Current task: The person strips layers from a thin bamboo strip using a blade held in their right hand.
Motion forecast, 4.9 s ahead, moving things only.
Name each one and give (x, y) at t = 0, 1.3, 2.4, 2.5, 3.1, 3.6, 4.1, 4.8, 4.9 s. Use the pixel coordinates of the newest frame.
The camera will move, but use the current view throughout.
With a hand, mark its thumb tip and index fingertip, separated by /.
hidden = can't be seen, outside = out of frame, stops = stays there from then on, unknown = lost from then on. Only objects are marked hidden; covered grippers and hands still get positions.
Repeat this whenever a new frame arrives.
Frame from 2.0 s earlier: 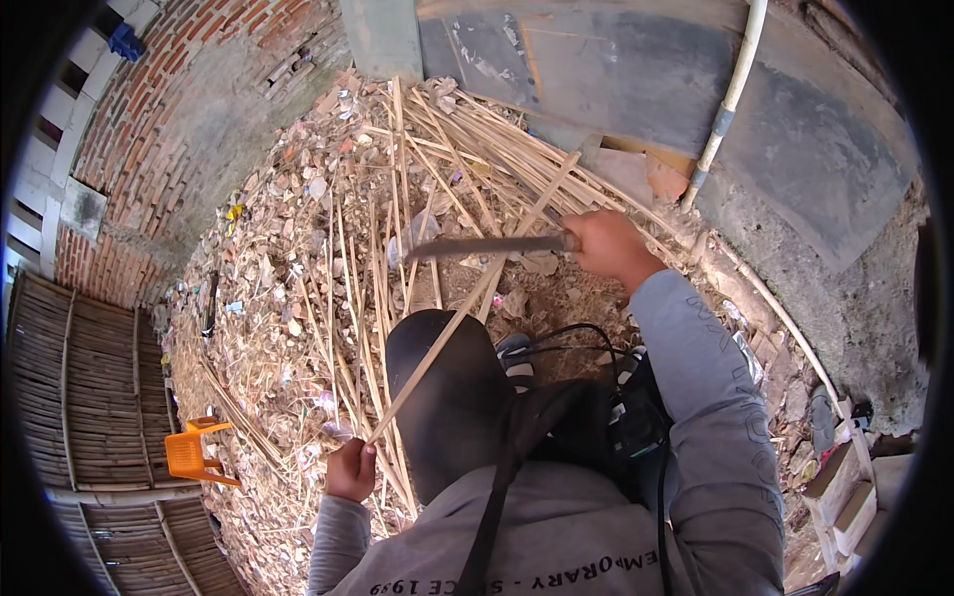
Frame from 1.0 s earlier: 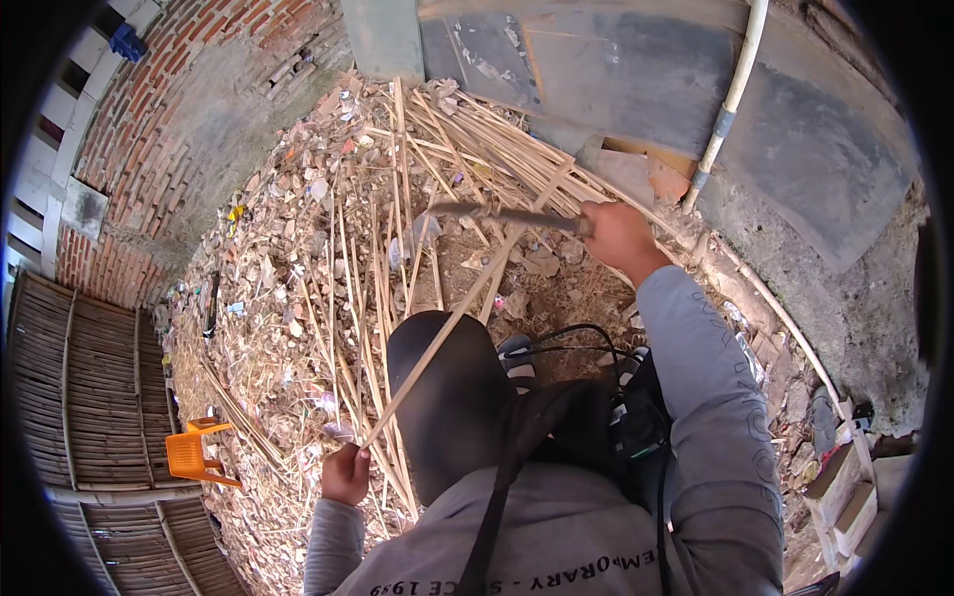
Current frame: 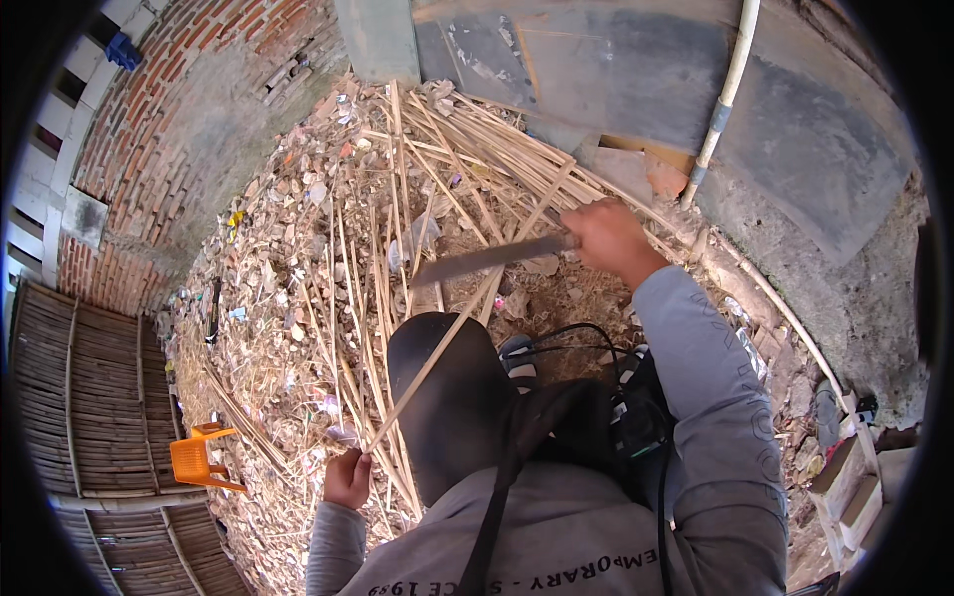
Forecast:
machete with wooden handle: (498, 255) (534, 188) (537, 189) (531, 182) (501, 218) (521, 184) (478, 273) (496, 217) (480, 254)
thin bamboo strip: (473, 304) (459, 310) (468, 309) (465, 307) stops
right hand: (579, 242)/(574, 231) (609, 220)/(604, 205) (601, 227)/(601, 212) (604, 222)/(605, 208) (577, 240)/(577, 221) (596, 220)/(598, 203) (562, 263)/(558, 246) (581, 234)/(581, 215) (568, 247)/(564, 230)

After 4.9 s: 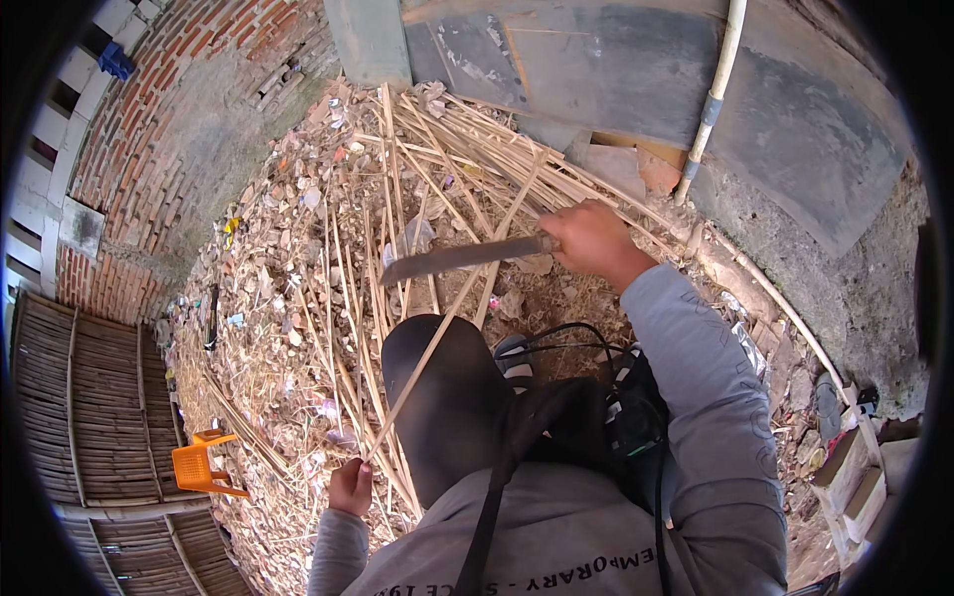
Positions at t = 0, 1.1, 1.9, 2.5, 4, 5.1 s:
machete with wooden handle: (471, 255) (450, 315) (465, 251) (454, 280) (479, 227) (523, 211)
thin bamboo strip: (453, 307) (478, 278) (481, 283) (467, 264) (473, 273) (490, 284)
left hand: (365, 463)/(366, 478) (402, 429)/(392, 443) (398, 424)/(386, 444) (389, 421)/(396, 443) (394, 418)/(394, 442) (407, 417)/(397, 438)
right hand: (560, 245)/(556, 228) (541, 283)/(532, 268) (550, 269)/(545, 258) (544, 270)/(535, 252) (551, 266)/(545, 249) (566, 250)/(562, 235)

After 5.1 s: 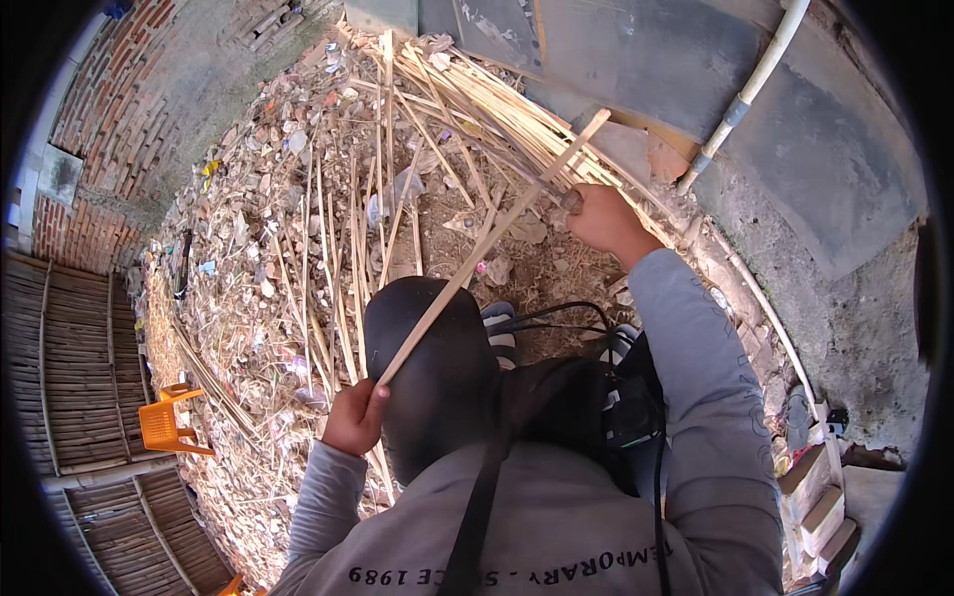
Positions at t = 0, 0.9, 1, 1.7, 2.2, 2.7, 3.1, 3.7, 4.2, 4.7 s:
machete with wooden handle: (528, 176) (458, 212) (487, 174) (441, 245) (424, 289) (455, 225) (485, 180) (441, 222) (429, 269) (455, 216)
thin bamboo strip: (484, 249) (478, 232) (478, 242) (472, 234) (478, 233) (480, 246) (479, 238) (481, 236) (480, 218) (466, 210)
left hand: (386, 387)/(373, 409) (385, 384)/(375, 402) (387, 385)/(372, 400) (382, 410)/(366, 425) (386, 400)/(373, 417) (386, 395)/(369, 412) (388, 393)/(371, 412) (386, 398)/(369, 415) (384, 390)/(377, 407) (386, 386)/(378, 405)
right hand: (569, 223)/(565, 207) (542, 248)/(538, 225) (558, 225)/(557, 203) (537, 254)/(531, 231) (524, 275)/(520, 257) (537, 264)/(531, 246) (543, 232)/(545, 212) (534, 248)/(534, 235) (524, 261)/(527, 245) (536, 246)/(542, 222)

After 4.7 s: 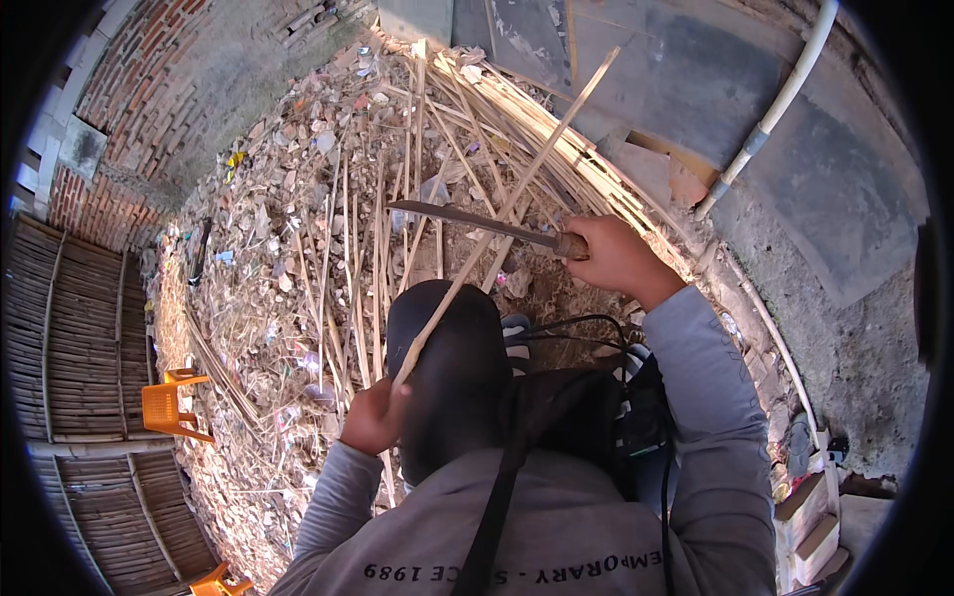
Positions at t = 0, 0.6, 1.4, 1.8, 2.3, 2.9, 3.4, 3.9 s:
machete with wooden handle: (489, 225) (498, 190) (497, 208) (499, 210) (467, 245) (503, 194) (454, 253) (474, 240)
thin bamboo strip: (499, 221) (501, 232) (500, 241) (505, 250) (506, 239) (508, 236) (491, 232) (502, 248)
right hand: (565, 259)/(572, 238) (567, 249)/(572, 231) (566, 259)/(564, 241) (571, 257)/(574, 244) (564, 259)/(562, 239) (568, 251)/(570, 235) (551, 267)/(553, 251) (569, 263)/(569, 250)

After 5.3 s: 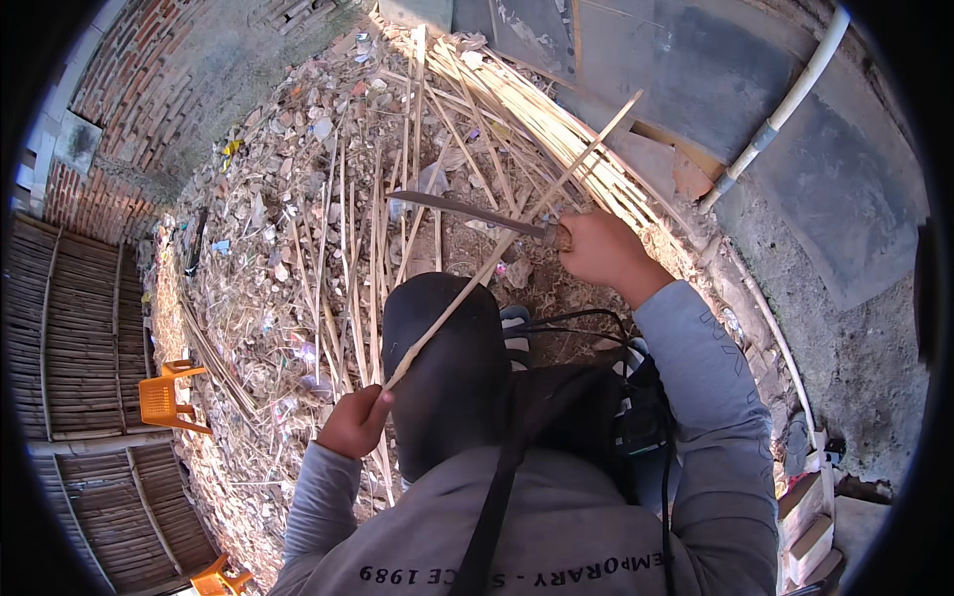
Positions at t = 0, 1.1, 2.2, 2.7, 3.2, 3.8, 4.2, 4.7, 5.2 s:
machete with wooden handle: (481, 215) (524, 183) (491, 258) (490, 242) (526, 217) (589, 173) (485, 245) (463, 244) (489, 206)
thin bamboo strip: (510, 240) (514, 244) (515, 279) (508, 273) (517, 279) (520, 264) (506, 246) (504, 247) (510, 241)
left hand: (391, 391)/(381, 411) (390, 389)/(378, 407) (377, 417)/(374, 444) (369, 423)/(367, 450) (371, 417)/(363, 438) (391, 426)/(382, 436) (389, 411)/(382, 424) (398, 402)/(385, 416) (400, 398)/(386, 410)
right hand: (570, 255)/(569, 238) (594, 239)/(598, 219) (583, 278)/(577, 265) (585, 271)/(583, 252) (600, 253)/(598, 235) (632, 224)/(633, 207) (582, 271)/(585, 252) (561, 269)/(562, 253) (568, 261)/(570, 245)

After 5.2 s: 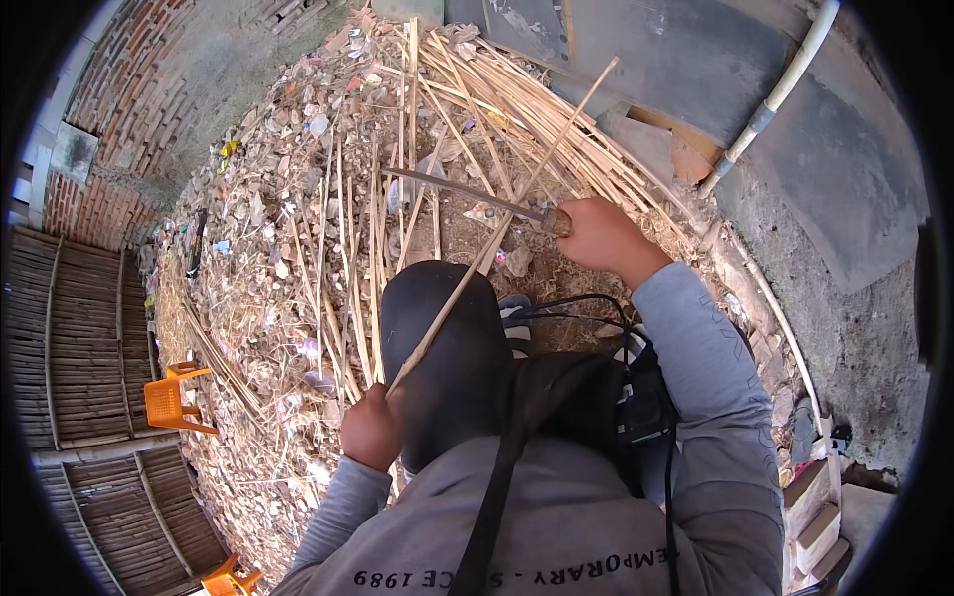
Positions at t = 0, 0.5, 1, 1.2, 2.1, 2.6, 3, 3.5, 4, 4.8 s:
machete with wooden handle: (477, 194) (447, 249) (491, 182) (464, 213) (507, 178) (478, 199) (469, 197) (462, 220) (538, 159) (581, 153)
left hand: (398, 391)/(385, 404) (395, 392)/(381, 403) (396, 391)/(383, 402) (393, 392)/(381, 405) (380, 403)/(366, 412) (377, 399)/(365, 405) (378, 399)/(366, 408) (379, 399)/(367, 406) (369, 393)/(358, 396) (366, 387)/(355, 390)
right hand: (559, 245)/(561, 229) (556, 250)/(552, 231) (573, 236)/(577, 220) (559, 250)/(559, 233) (580, 233)/(582, 224) (572, 239)/(570, 226) (565, 238)/(564, 219) (569, 239)/(565, 217) (596, 213)/(593, 198) (615, 203)/(615, 186)

